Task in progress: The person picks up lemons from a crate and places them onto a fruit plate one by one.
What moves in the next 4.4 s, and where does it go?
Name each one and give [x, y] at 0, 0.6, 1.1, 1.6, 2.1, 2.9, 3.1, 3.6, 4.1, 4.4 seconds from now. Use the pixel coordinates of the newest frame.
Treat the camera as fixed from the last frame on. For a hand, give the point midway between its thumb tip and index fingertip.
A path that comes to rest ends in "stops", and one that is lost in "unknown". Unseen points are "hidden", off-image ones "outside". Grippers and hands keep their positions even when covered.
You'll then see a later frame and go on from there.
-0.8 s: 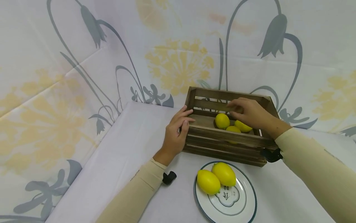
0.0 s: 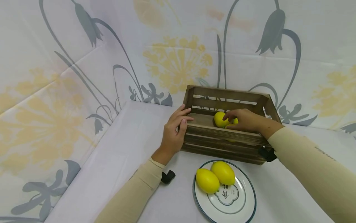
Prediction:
yellow lemon: [231, 128] [231, 128] [230, 125] [229, 122] [228, 118] [229, 106] [229, 106] [227, 112] [226, 121] [225, 124]

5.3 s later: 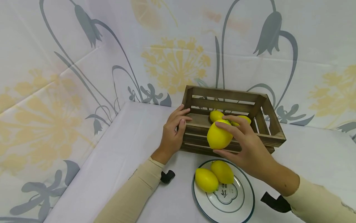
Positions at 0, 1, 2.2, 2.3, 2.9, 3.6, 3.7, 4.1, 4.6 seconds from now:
yellow lemon: [220, 135] [218, 148] [219, 157] [218, 157] [217, 160] [220, 163] [221, 163] [233, 161] [240, 166]
right hand: [217, 138] [216, 150] [216, 158] [216, 158] [214, 160] [217, 163] [218, 163] [228, 162] [235, 167]

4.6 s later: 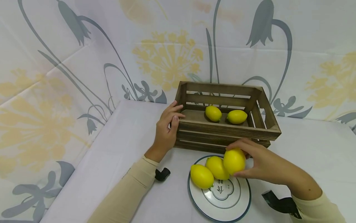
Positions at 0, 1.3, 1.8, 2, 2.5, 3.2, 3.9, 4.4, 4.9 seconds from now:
yellow lemon: [234, 162] [232, 171] stops
right hand: [230, 163] [227, 171] [226, 171] [226, 171] [228, 159] [236, 141] [233, 117] [229, 104] [225, 94]

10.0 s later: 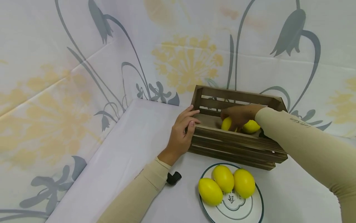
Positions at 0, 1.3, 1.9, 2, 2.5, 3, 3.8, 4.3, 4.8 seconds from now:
yellow lemon: [228, 124] [236, 102] [227, 121] [226, 122] [220, 138] [216, 151] [217, 156] [213, 160] [212, 162]
right hand: [226, 127] [232, 102] [226, 122] [224, 124] [218, 138] [215, 151] [216, 157] [212, 161] [211, 164]

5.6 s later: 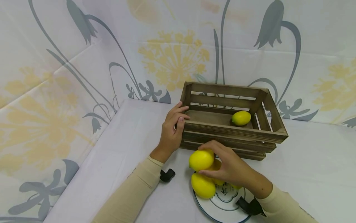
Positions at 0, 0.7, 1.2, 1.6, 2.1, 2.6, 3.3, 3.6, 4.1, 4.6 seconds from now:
right hand: [200, 161] [199, 164] [198, 164] [198, 164] [198, 165] [198, 164] [200, 163] [201, 163] [202, 163] [213, 155]

